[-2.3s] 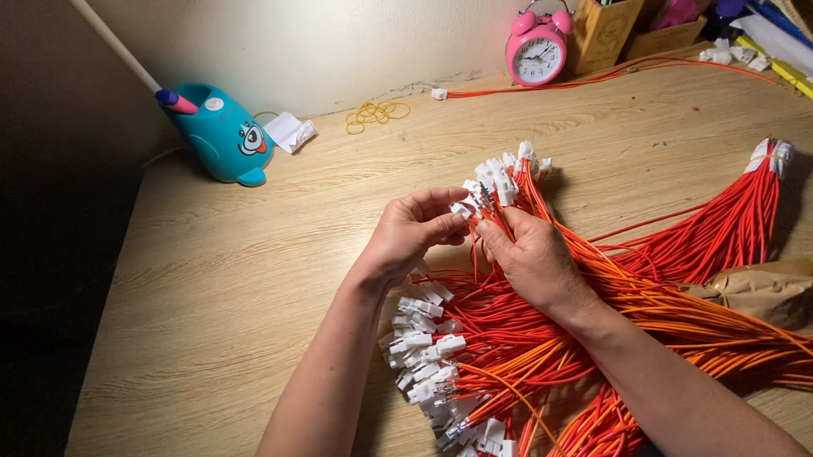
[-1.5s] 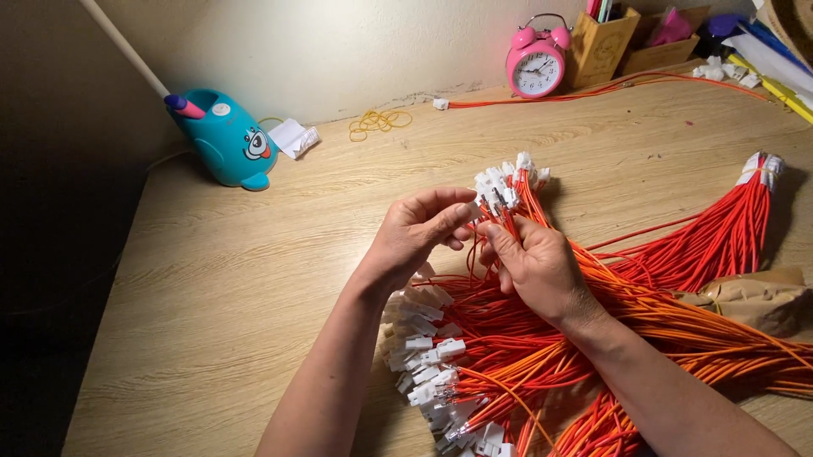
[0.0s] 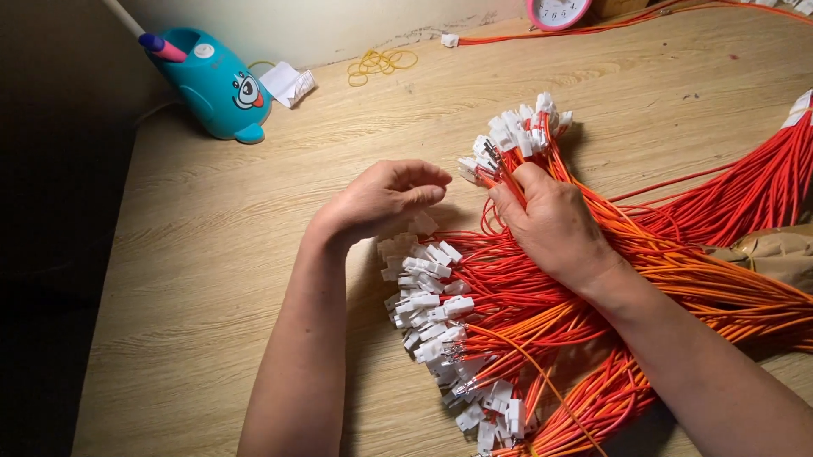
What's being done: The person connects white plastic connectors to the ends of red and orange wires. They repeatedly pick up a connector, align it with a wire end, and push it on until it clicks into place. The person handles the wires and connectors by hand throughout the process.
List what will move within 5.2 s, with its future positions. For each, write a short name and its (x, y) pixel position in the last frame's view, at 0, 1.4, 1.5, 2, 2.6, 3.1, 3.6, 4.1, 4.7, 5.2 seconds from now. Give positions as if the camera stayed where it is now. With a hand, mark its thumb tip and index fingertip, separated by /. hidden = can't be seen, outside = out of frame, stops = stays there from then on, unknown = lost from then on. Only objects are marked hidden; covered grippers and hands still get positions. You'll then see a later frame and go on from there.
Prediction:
white connector on red wire: (423, 223) (423, 233) (421, 223) (455, 180) (465, 175) (470, 171) (471, 171) (475, 172) (478, 168) (485, 169)
left hand: (447, 193)/(455, 180) (427, 246)/(422, 241) (431, 232)/(425, 218) (453, 174)/(457, 166) (455, 168)/(456, 165) (469, 163)/(467, 162) (467, 163)/(467, 161) (472, 167)/(472, 163) (471, 166)/(471, 162) (480, 169)/(478, 162)

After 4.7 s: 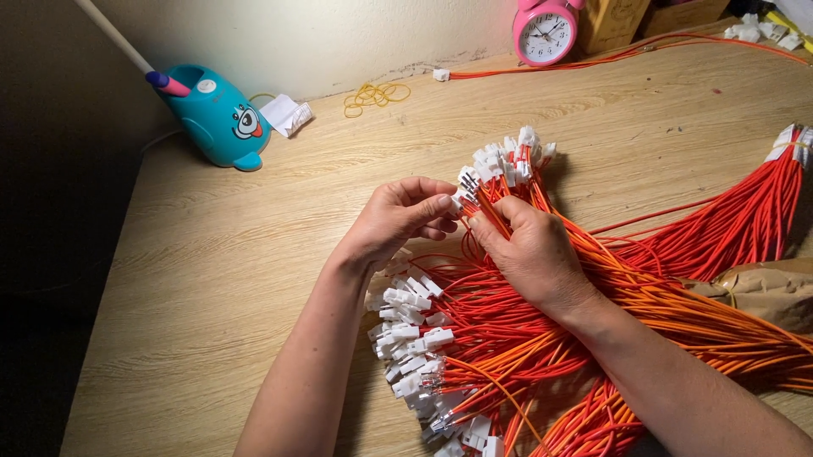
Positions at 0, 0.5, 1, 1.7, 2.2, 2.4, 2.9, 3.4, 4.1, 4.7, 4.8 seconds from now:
white connector on red wire: hidden hidden hidden hidden hidden hidden (402, 252) (400, 263) (429, 196) (443, 202) (445, 202)
left hand: (452, 198)/(454, 193) (461, 200)/(462, 193) (462, 197)/(464, 187) (460, 210)/(458, 204) (451, 264)/(451, 239) (471, 219)/(466, 219) (453, 211)/(458, 201) (395, 274)/(400, 257) (425, 202)/(426, 188) (435, 202)/(442, 192) (438, 203)/(445, 193)
right hand: (477, 216)/(487, 228) (481, 213)/(487, 229) (470, 214)/(478, 246) (480, 223)/(486, 233) (469, 243)/(468, 238) (457, 254)/(453, 254) (474, 225)/(478, 233) (475, 230)/(479, 239) (472, 229)/(480, 239) (485, 217)/(489, 228) (480, 220)/(484, 231)

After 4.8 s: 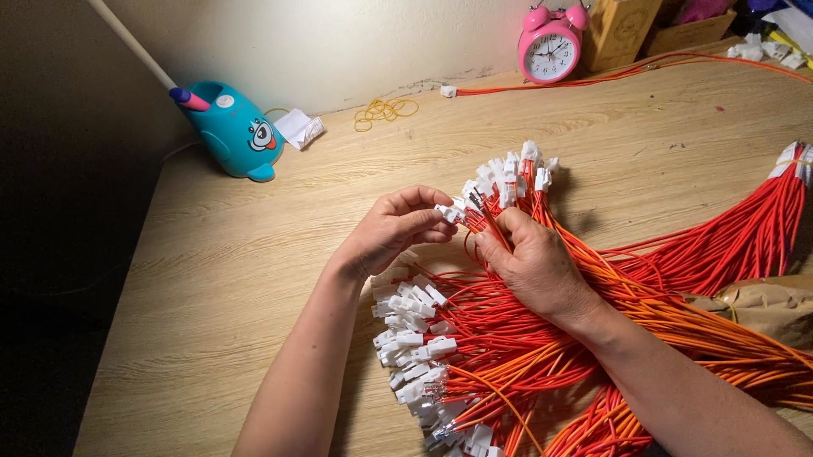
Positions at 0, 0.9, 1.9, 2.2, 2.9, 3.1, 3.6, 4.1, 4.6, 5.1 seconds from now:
white connector on red wire: (448, 213) (462, 212) (473, 207) (468, 198) hidden hidden hidden hidden hidden hidden
white connector on red wire: hidden hidden hidden hidden hidden hidden (408, 258) (409, 258) (441, 218) (455, 221)
left hand: (441, 215)/(449, 205) (463, 216)/(466, 197) (474, 215)/(472, 192) (462, 211)/(465, 180) (467, 218)/(466, 218) (464, 220)/(465, 219) (423, 235)/(423, 221) (409, 266)/(414, 256) (437, 215)/(443, 204) (451, 218)/(453, 211)
right hand: (482, 231)/(486, 242) (482, 231)/(488, 246) (491, 222)/(489, 217) (472, 226)/(475, 236) (480, 224)/(479, 234) (480, 234)/(482, 246) (470, 245)/(473, 255) stops

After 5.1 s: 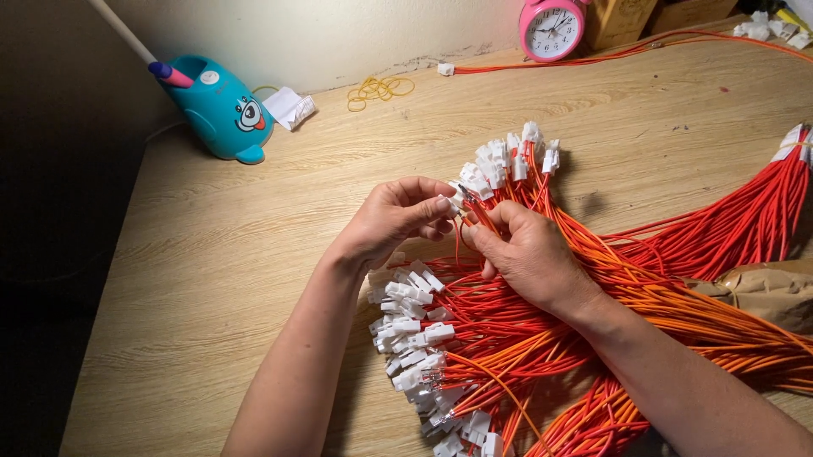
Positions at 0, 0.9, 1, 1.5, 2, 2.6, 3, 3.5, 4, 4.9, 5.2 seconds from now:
white connector on red wire: (453, 204) (465, 212) (465, 213) (471, 212) (462, 202) (470, 202) hidden hidden hidden hidden hidden
white connector on red wire: hidden hidden hidden hidden hidden hidden hidden hidden hidden (398, 258) (388, 238)
left hand: (450, 202)/(452, 194) (462, 206)/(465, 199) (463, 207)/(466, 198) (468, 209)/(471, 199) (464, 201)/(463, 177) (457, 202)/(459, 195) (416, 158)/(459, 168) (432, 241)/(432, 240) (435, 274)/(432, 271) (401, 274)/(406, 255) (392, 241)/(398, 234)
right hand: (473, 229)/(473, 237) (481, 223)/(482, 230) (481, 223)/(484, 230) (477, 221)/(486, 240) (470, 214)/(477, 251) (477, 217)/(480, 235) (449, 247)/(443, 252) (473, 228)/(474, 232) (477, 223)/(474, 226) (474, 221)/(479, 234) (475, 221)/(480, 235)

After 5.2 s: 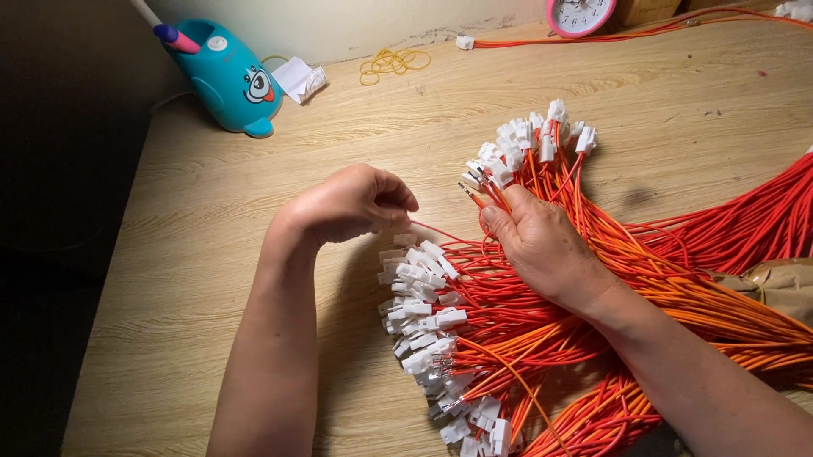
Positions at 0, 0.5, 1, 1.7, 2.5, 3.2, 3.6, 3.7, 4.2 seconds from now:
white connector on red wire: (400, 218) (446, 165) (458, 172) (469, 181) (471, 175) (464, 178) (464, 179) (465, 180) (471, 175)
left hand: (405, 221)/(411, 214) (445, 163)/(453, 155) (459, 168)/(464, 167) (463, 165)/(469, 172) (462, 163)/(465, 170) (454, 164)/(462, 174) (455, 164)/(465, 174) (458, 163)/(465, 172) (463, 161)/(466, 169)

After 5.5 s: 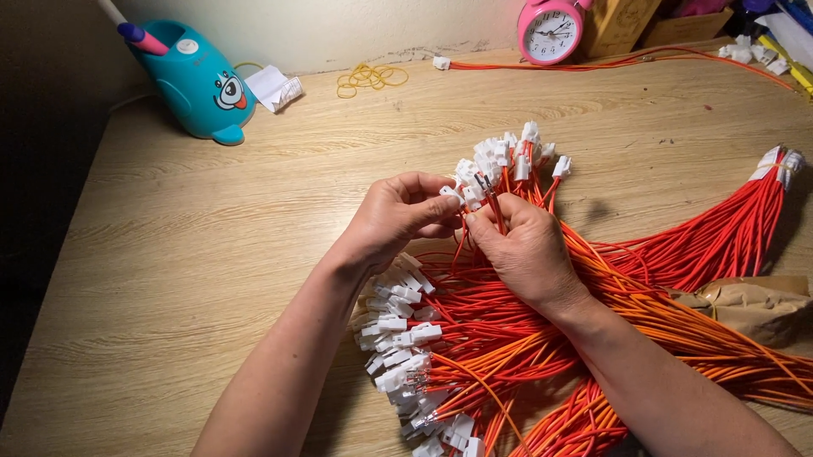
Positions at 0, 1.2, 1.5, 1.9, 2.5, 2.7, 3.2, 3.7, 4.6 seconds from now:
right hand: (474, 215)/(474, 227) (471, 224)/(476, 230) (474, 222)/(477, 228) (474, 225)/(475, 233) (469, 223)/(475, 232) (474, 220)/(475, 231) (476, 209)/(479, 226) (472, 207)/(476, 226) (465, 206)/(457, 231)

